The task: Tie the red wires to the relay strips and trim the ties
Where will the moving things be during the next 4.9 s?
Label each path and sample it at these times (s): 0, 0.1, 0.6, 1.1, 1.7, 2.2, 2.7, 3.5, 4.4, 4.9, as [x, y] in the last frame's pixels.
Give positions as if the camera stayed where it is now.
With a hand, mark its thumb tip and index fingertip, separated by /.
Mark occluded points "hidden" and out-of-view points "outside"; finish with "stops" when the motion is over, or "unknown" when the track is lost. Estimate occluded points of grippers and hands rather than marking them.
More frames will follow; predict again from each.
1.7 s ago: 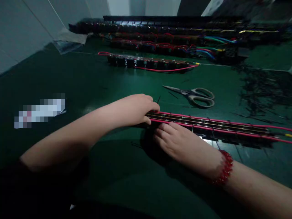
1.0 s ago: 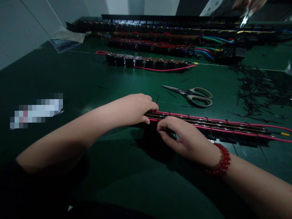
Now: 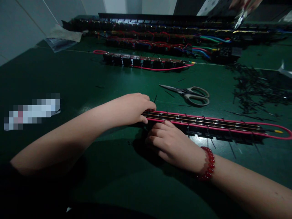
black relay strip with red wire: [184, 121] [184, 121] [184, 120] [177, 122] [175, 122] [176, 122] [177, 123] [183, 124] [188, 124] [186, 123]
black cable tie: hidden hidden hidden [164, 106] [162, 103] [158, 105] [154, 109] [155, 109] [154, 113] [155, 114]
left hand: [147, 120]/[152, 114] [148, 120]/[152, 113] [149, 120]/[153, 114] [145, 119]/[152, 113] [147, 120]/[151, 112] [147, 120]/[151, 113] [147, 121]/[149, 113] [150, 121]/[150, 127] [156, 121]/[154, 122] [153, 117]/[152, 119]
right hand: [154, 145]/[146, 142] [153, 146]/[146, 142] [154, 134]/[149, 135] [163, 105]/[166, 104] [166, 92]/[170, 89] [161, 97]/[164, 94] [155, 107]/[155, 107] [156, 109]/[156, 109] [155, 112]/[156, 108] [156, 115]/[155, 113]

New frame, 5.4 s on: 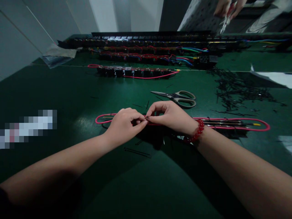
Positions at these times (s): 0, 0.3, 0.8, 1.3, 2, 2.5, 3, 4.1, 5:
left hand: [145, 120]/[144, 124] [145, 120]/[144, 124] [145, 120]/[144, 123] [145, 120]/[144, 123] [146, 119]/[144, 122] [146, 119]/[145, 117] [145, 120]/[145, 119] [145, 118]/[144, 120] [146, 120]/[144, 122]

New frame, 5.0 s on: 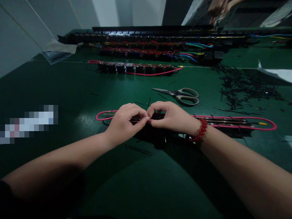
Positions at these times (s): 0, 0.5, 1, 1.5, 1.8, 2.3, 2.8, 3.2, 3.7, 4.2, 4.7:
left hand: [147, 117]/[146, 119] [149, 121]/[147, 121] [149, 125]/[149, 125] [151, 130]/[150, 130] [151, 132]/[152, 133] [159, 158]/[158, 158] [149, 125]/[153, 120] [149, 121]/[151, 117] [149, 123]/[151, 123] [150, 125]/[152, 125] [148, 119]/[150, 117]
right hand: [151, 121]/[150, 120] [149, 123]/[150, 122] [147, 124]/[150, 123] [149, 124]/[151, 126] [149, 123]/[151, 125] [150, 118]/[153, 121] [150, 118]/[154, 120] [151, 120]/[153, 120] [150, 119]/[154, 120] [148, 120]/[153, 121] [151, 120]/[151, 119]

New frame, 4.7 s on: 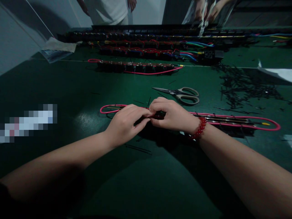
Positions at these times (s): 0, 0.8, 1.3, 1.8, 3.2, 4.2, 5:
black relay strip with red wire: [181, 120] [181, 120] [181, 120] [181, 119] [169, 119] [165, 117] [168, 116]
black cable tie: hidden [138, 140] [138, 135] [139, 122] [144, 112] [137, 100] [138, 101]
left hand: [148, 118]/[150, 116] [135, 139]/[137, 139] [132, 130]/[134, 133] [135, 122]/[135, 125] [127, 113]/[129, 107] stops
right hand: [151, 119]/[152, 118] [154, 117]/[152, 119] [151, 116]/[150, 118] [142, 126]/[143, 127] [143, 107]/[147, 106] [138, 94]/[141, 92] [139, 95]/[142, 93]

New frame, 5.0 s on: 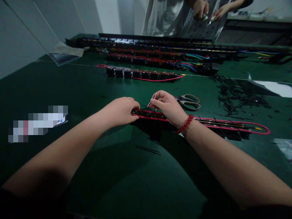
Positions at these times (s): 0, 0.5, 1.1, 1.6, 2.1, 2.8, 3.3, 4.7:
black cable tie: [149, 106] [148, 107] [147, 107] [146, 109] [145, 110] stops
left hand: [139, 116]/[139, 112] [138, 116]/[139, 112] [139, 116]/[139, 112] [138, 117]/[138, 112] [140, 118]/[140, 110] [143, 118]/[142, 113] [144, 118]/[144, 118] [144, 115]/[142, 116]
right hand: [150, 100]/[153, 99] [150, 100]/[153, 99] [147, 101]/[151, 101] [144, 107]/[147, 107] [145, 108]/[147, 110] [147, 110]/[146, 111] [146, 111]/[146, 110] [145, 113]/[146, 112]

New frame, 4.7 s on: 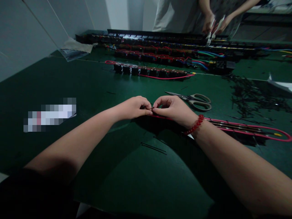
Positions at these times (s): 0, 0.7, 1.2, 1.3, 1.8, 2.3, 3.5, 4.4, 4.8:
left hand: [151, 113]/[149, 114] [151, 114]/[148, 114] [152, 113]/[149, 114] [152, 113]/[149, 114] [153, 111]/[149, 113] [154, 111]/[152, 108] [152, 107]/[151, 108] [154, 107]/[153, 108] [152, 113]/[153, 111]
right hand: [153, 111]/[153, 110] [152, 110]/[153, 110] [153, 110]/[153, 109] [152, 110]/[154, 110] [153, 111]/[153, 112] [154, 111]/[153, 111] [151, 110]/[151, 112] [149, 115]/[152, 116] [150, 114]/[154, 116]

